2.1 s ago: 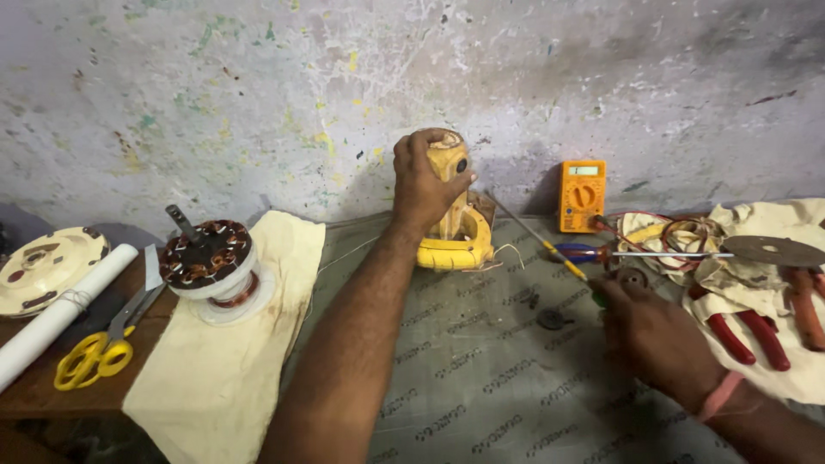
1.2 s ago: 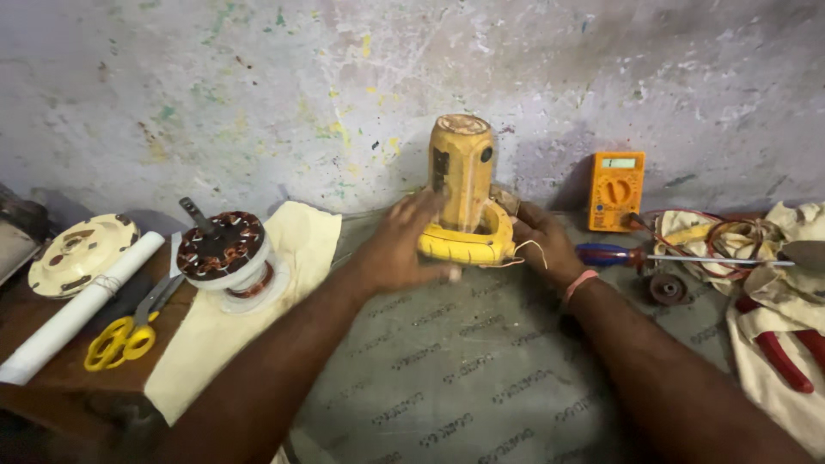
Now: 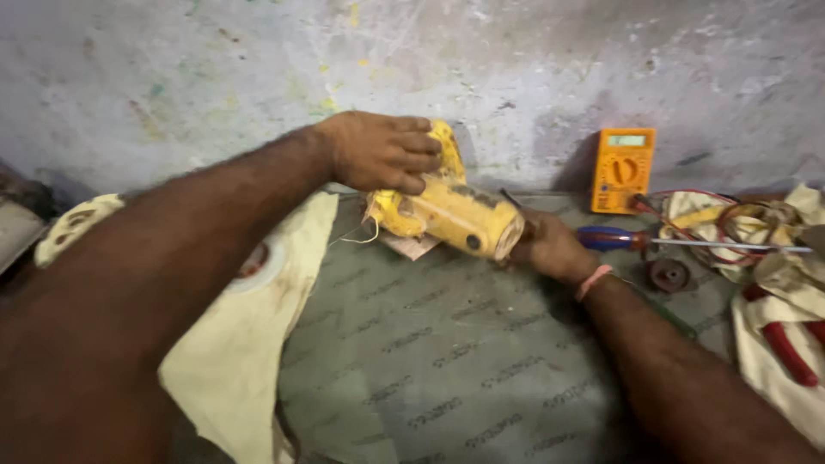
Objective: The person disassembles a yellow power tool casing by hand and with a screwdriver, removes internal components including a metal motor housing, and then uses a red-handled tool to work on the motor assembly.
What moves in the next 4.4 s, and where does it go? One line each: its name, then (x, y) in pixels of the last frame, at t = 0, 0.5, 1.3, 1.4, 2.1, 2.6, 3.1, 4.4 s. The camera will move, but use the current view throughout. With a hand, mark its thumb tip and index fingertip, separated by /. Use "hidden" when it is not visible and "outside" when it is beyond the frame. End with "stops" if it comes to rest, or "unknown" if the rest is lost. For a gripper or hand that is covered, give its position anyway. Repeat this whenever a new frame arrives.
yellow power cutter: (441, 206) (418, 224) (425, 228) (425, 229) (427, 238) (433, 241) (421, 232) (525, 231)
long screwdriver with blue and red handle: (683, 242) (683, 242) (733, 242) (802, 240) (713, 273) (571, 341) (660, 385) (653, 375)
left hand: (389, 181)/(421, 186) (347, 220)/(386, 216) (402, 206)/(387, 155) (404, 205)/(393, 153) (446, 236)/(406, 161) (438, 236)/(411, 163) (415, 204)/(402, 185) (529, 230)/(510, 147)
right hand: (502, 251)/(490, 226) (515, 231)/(511, 219) (609, 220)/(590, 210) (624, 207)/(586, 164) (745, 360)/(774, 317) (630, 427)/(689, 393) outside/(761, 450) outside

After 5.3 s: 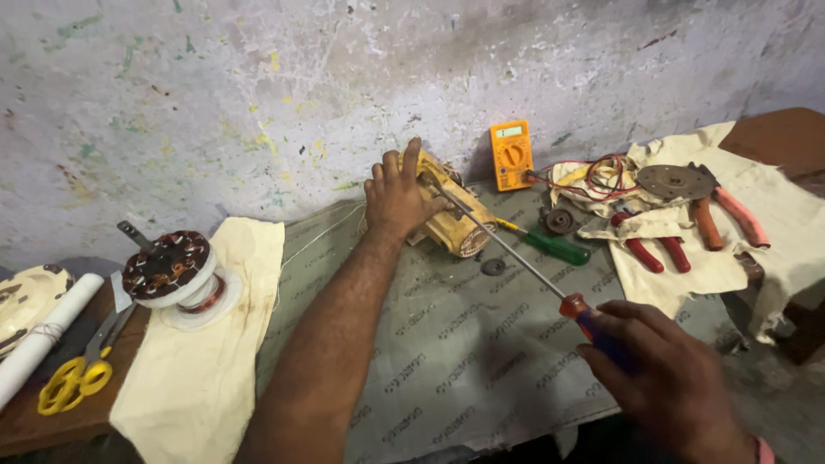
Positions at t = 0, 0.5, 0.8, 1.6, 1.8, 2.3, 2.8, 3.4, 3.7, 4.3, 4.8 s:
yellow power cutter: (441, 209) (444, 206) (446, 204) (443, 200) (421, 197) (424, 207) (423, 204) (424, 207) (425, 205) (426, 208) (428, 200)
long screwdriver with blue and red handle: (543, 280) (541, 278) (543, 273) (559, 279) (554, 278) (562, 285) (563, 281) (573, 293) (567, 287) (568, 305) (618, 298)
left hand: (448, 208)/(416, 140) (450, 207)/(418, 139) (449, 203)/(418, 139) (440, 203)/(414, 141) (424, 165)/(404, 138) (427, 136)/(422, 163) (423, 141)/(426, 161) (424, 144)/(430, 159) (421, 140)/(430, 154) (424, 147)/(429, 159) (392, 189)/(368, 156)
right hand: (584, 355)/(596, 319) (578, 351)/(585, 316) (581, 341)/(585, 307) (604, 337)/(608, 308) (604, 340)/(608, 309) (607, 336)/(598, 299) (610, 323)/(597, 302) (623, 325)/(618, 303) (599, 338)/(610, 310) (622, 327)/(625, 306) (661, 360)/(670, 331)

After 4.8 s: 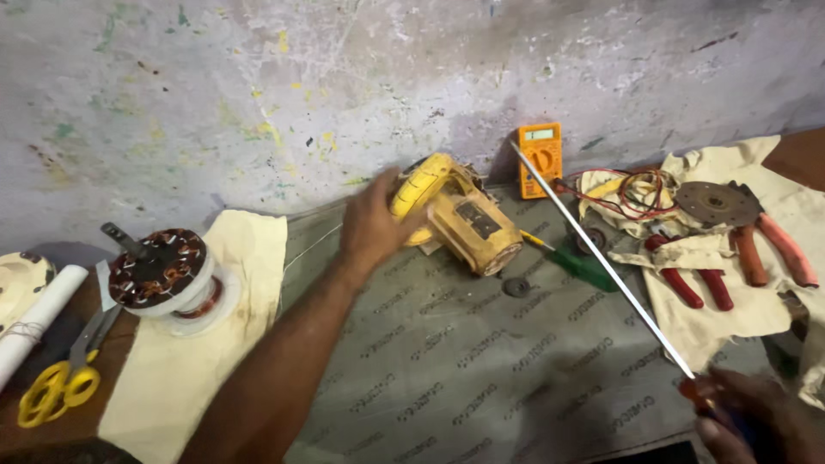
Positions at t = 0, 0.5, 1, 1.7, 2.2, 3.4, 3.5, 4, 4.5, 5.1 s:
yellow power cutter: (455, 215) (444, 204) (435, 223) (478, 235) (455, 217) (462, 210) (463, 211) (462, 217) (455, 210) (451, 213)
long screwdriver with blue and red handle: (657, 333) (625, 351) (636, 384) (613, 382) (631, 294) (614, 307) (616, 309) (609, 311) (596, 315) (591, 316)
left hand: (417, 202)/(392, 164) (436, 174)/(418, 135) (447, 169)/(445, 142) (495, 183)/(498, 172) (449, 211)/(394, 136) (466, 227)/(404, 153) (467, 228)/(404, 154) (457, 226)/(404, 147) (450, 222)/(430, 158) (446, 224)/(425, 163)
right hand: (704, 406)/(715, 375) (673, 405)/(676, 377) (680, 410)/(684, 406) (667, 436)/(659, 419) (689, 343)/(681, 315) (671, 361)/(664, 330) (671, 361)/(667, 329) (647, 360)/(648, 331) (623, 354)/(642, 344) (619, 352)/(630, 355)

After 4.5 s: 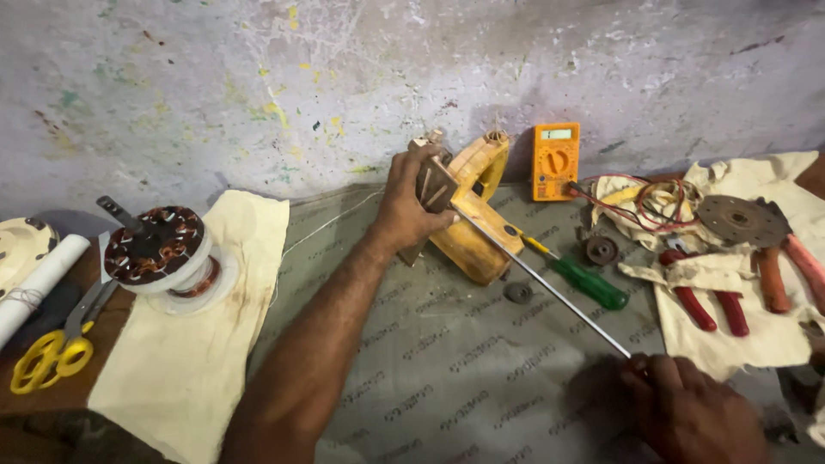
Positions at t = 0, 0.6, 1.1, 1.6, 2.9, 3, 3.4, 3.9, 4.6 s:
yellow power cutter: (460, 209) (456, 212) (467, 212) (456, 212) (413, 181) (412, 185) (402, 179) (408, 176) (413, 175)
long screwdriver with blue and red handle: (599, 331) (594, 332) (686, 411) (502, 171) (515, 139) (510, 152) (574, 204) (597, 174) (590, 174)
left hand: (455, 220)/(438, 151) (449, 223)/(432, 157) (438, 266)/(392, 182) (428, 256)/(389, 183) (426, 69)/(413, 78) (414, 68)/(387, 56) (382, 86)/(377, 91) (389, 80)/(381, 89) (399, 81)/(390, 87)
right hand: (624, 375)/(645, 367) (620, 372)/(632, 376) (671, 419)/(694, 413) (494, 266)/(513, 261) (482, 221)/(486, 223) (483, 228)/(488, 227) (630, 273)/(613, 247) (680, 216)/(651, 168) (687, 238)/(628, 182)

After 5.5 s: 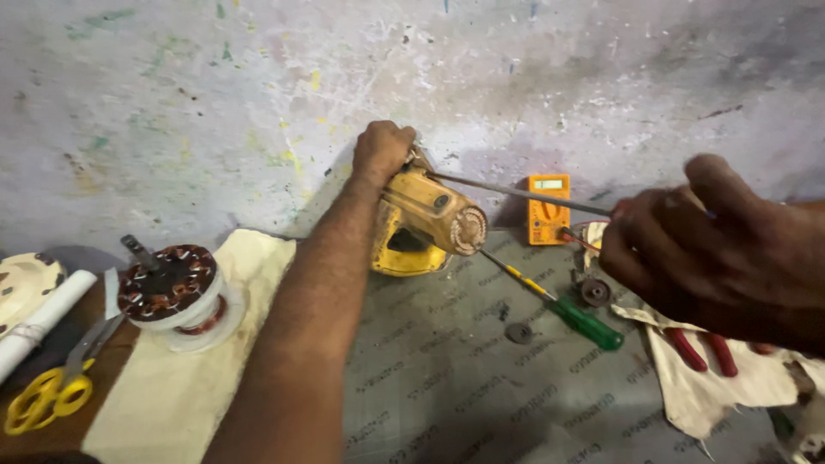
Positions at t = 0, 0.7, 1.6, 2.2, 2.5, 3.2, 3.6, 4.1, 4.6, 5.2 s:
yellow power cutter: (420, 215) (417, 218) (424, 214) (419, 225) (419, 225) (421, 250) (429, 274) (423, 270) (446, 232) (440, 234)
long screwdriver with blue and red handle: (583, 208) (574, 223) (589, 208) outside (803, 306) (769, 275) (745, 252) stops
left hand: (412, 132)/(405, 142) (414, 131)/(406, 140) (413, 126)/(403, 137) (419, 140)/(407, 146) (414, 141)/(404, 145) (439, 205)/(453, 134) (444, 235)/(465, 164) (388, 206)/(385, 234) (402, 190)/(400, 172) (424, 171)/(416, 172)
right hand: (661, 245)/(654, 216) (661, 277)/(636, 239) (649, 229)/(639, 205) outside outside unknown

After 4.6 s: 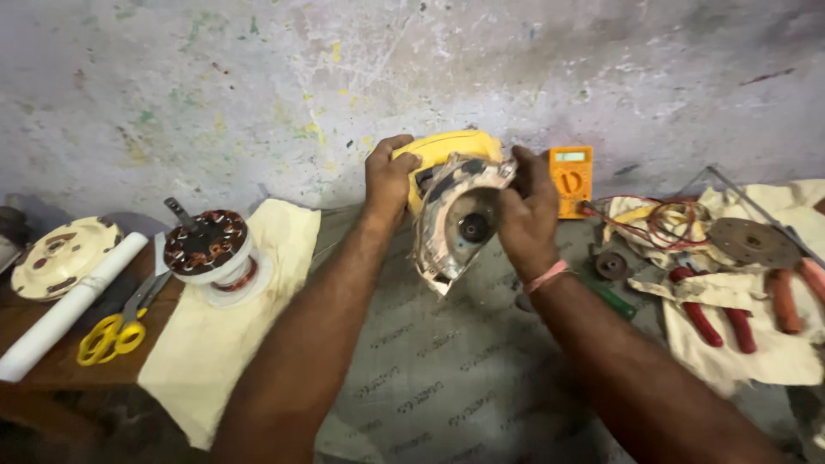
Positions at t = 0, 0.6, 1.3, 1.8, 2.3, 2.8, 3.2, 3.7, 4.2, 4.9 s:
yellow power cutter: (455, 204) (450, 206) (457, 192) (463, 191) (464, 186) (460, 184) (459, 183) (460, 184) (463, 190) (454, 181)
round metal gear and bearing assembly: (611, 266) (608, 264) (604, 263) (546, 215) (494, 205) (462, 193) (461, 194) (460, 199) (478, 201) (524, 160)
left hand: (414, 162)/(412, 144) (434, 142)/(428, 143) (439, 133)/(427, 137) (438, 131)/(419, 138) (436, 129)/(418, 139) (434, 128)/(417, 138) (433, 128)/(416, 137) (435, 130)/(418, 138) (434, 130)/(417, 136) (427, 124)/(412, 134)
right hand: (505, 192)/(513, 155) (540, 206)/(552, 175) (604, 280)/(601, 257) (573, 228)/(560, 193) (509, 224)/(504, 192) (463, 208)/(467, 171) (458, 209)/(463, 174) (456, 220)/(455, 184) (486, 231)/(494, 191) (558, 157)/(527, 167)

